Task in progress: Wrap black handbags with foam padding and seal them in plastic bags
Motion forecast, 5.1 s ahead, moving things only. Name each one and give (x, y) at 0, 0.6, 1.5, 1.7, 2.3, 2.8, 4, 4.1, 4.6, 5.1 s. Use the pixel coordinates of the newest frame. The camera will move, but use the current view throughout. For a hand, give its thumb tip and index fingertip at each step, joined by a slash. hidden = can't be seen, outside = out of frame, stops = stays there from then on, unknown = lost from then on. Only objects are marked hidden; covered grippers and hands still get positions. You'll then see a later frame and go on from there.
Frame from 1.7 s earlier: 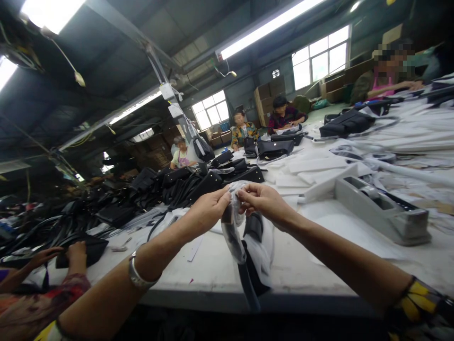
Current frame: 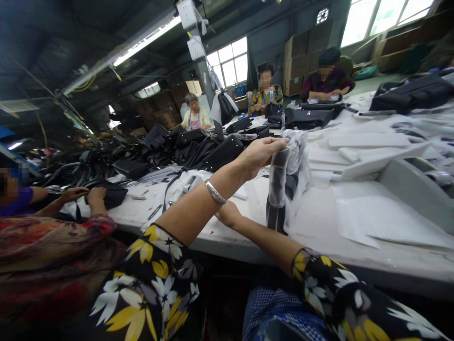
black handbag with foam-wrapped strap: (287, 185) (305, 190) (308, 192) (311, 194) (306, 194) (299, 197) (317, 198) (316, 199) (322, 203) (335, 201)
brown and white cardboard strip: hidden (343, 216) (307, 173) (313, 175) (316, 172) (307, 160) (302, 157) (302, 157) (299, 162) (294, 161)
left hand: (295, 140)/(290, 146) (302, 139)/(291, 146) (315, 147)/(302, 148) (329, 150)/(311, 151) (322, 155)/(311, 152) (315, 149)/(270, 133) (340, 151)/(318, 148) (337, 155)/(317, 150) (319, 152)/(310, 155) (317, 170)/(313, 148)
right hand: (210, 206)/(210, 210) (342, 209)/(350, 218) (328, 176)/(316, 181) (316, 164)/(307, 172) (326, 140)/(307, 152) (335, 140)/(321, 147) (331, 150)/(309, 152) (331, 151)/(310, 155) (326, 153)/(312, 156) (331, 150)/(313, 155)

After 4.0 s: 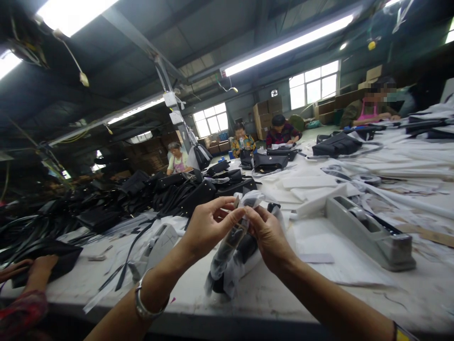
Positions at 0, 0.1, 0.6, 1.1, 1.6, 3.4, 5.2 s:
black handbag with foam-wrapped strap: (240, 251) (240, 252) (243, 256) (253, 252) (252, 254) (254, 245) (255, 238)
brown and white cardboard strip: (239, 208) (239, 209) (237, 214) (235, 213) (233, 212) (234, 217) (241, 224)
left hand: (244, 211)/(241, 204) (245, 213)/(241, 205) (236, 210)/(236, 210) (240, 223)/(238, 204) (240, 216)/(236, 208) (239, 217)/(233, 213) (244, 229)/(239, 223)
right hand: (246, 207)/(239, 206) (247, 207)/(240, 209) (239, 211)/(239, 210) (241, 209)/(237, 210) (241, 213)/(236, 211) (421, 241)/(418, 245) (256, 234)/(243, 232)

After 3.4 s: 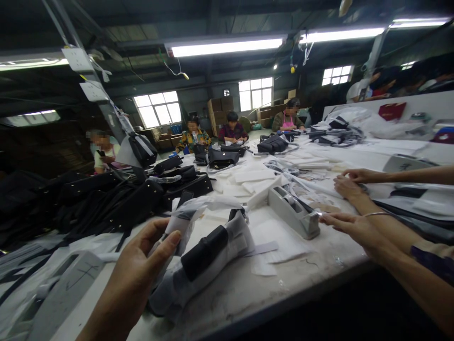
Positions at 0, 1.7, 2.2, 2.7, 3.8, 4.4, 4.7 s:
black handbag with foam-wrapped strap: (204, 260) (204, 253) (221, 226) (212, 244) (177, 288) (201, 253) (209, 255)
brown and white cardboard strip: (177, 230) (187, 237) (191, 243) (186, 246) (172, 232) hidden hidden
left hand: (183, 231)/(178, 223) (191, 245)/(185, 236) unknown
right hand: (325, 215)/(323, 218) (206, 246)/(189, 248) (194, 242)/(189, 233) (187, 238)/(180, 237) (191, 234)/(177, 232) (243, 237)/(244, 219) (235, 224)/(239, 208)

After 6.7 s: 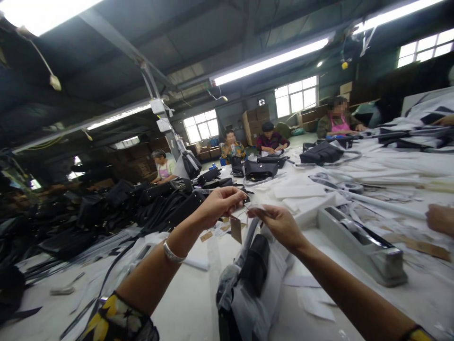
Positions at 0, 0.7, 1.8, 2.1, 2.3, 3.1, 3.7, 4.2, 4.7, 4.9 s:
black handbag with foam-wrapped strap: (252, 282) (252, 282) (252, 282) (252, 282) (252, 282) (226, 287) (254, 299) (254, 301) (253, 317) (258, 319)
brown hang tag with string: (236, 227) (259, 252) (271, 242) (259, 250) (250, 265) (237, 268) (259, 289) (259, 292) (254, 280) (245, 281)
left hand: (246, 194)/(245, 199) (266, 214)/(269, 221) (264, 206)/(265, 205) (244, 213)/(246, 211) (211, 229)/(212, 228) (213, 257)/(216, 240) (236, 277)/(248, 267) (236, 282)/(239, 284) (231, 293)/(234, 272) (239, 287)/(239, 265)
right hand: (254, 210)/(248, 212) (282, 203)/(267, 194) (262, 239)/(265, 211) (259, 239)/(252, 230) (240, 249)/(237, 255) (226, 254)/(227, 261) (244, 274)/(252, 291) (250, 287)/(245, 290) (262, 279)/(259, 277) (247, 278)/(247, 262)

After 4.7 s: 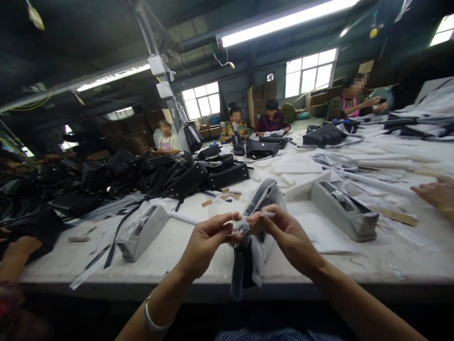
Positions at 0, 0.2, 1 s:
brown hang tag with string: (255, 221) (248, 221) (245, 225)
left hand: (235, 229)/(238, 218) (242, 226)/(241, 213) (246, 232)/(237, 220)
right hand: (263, 218)/(259, 221) (250, 218)/(249, 210) (258, 216)/(249, 214)

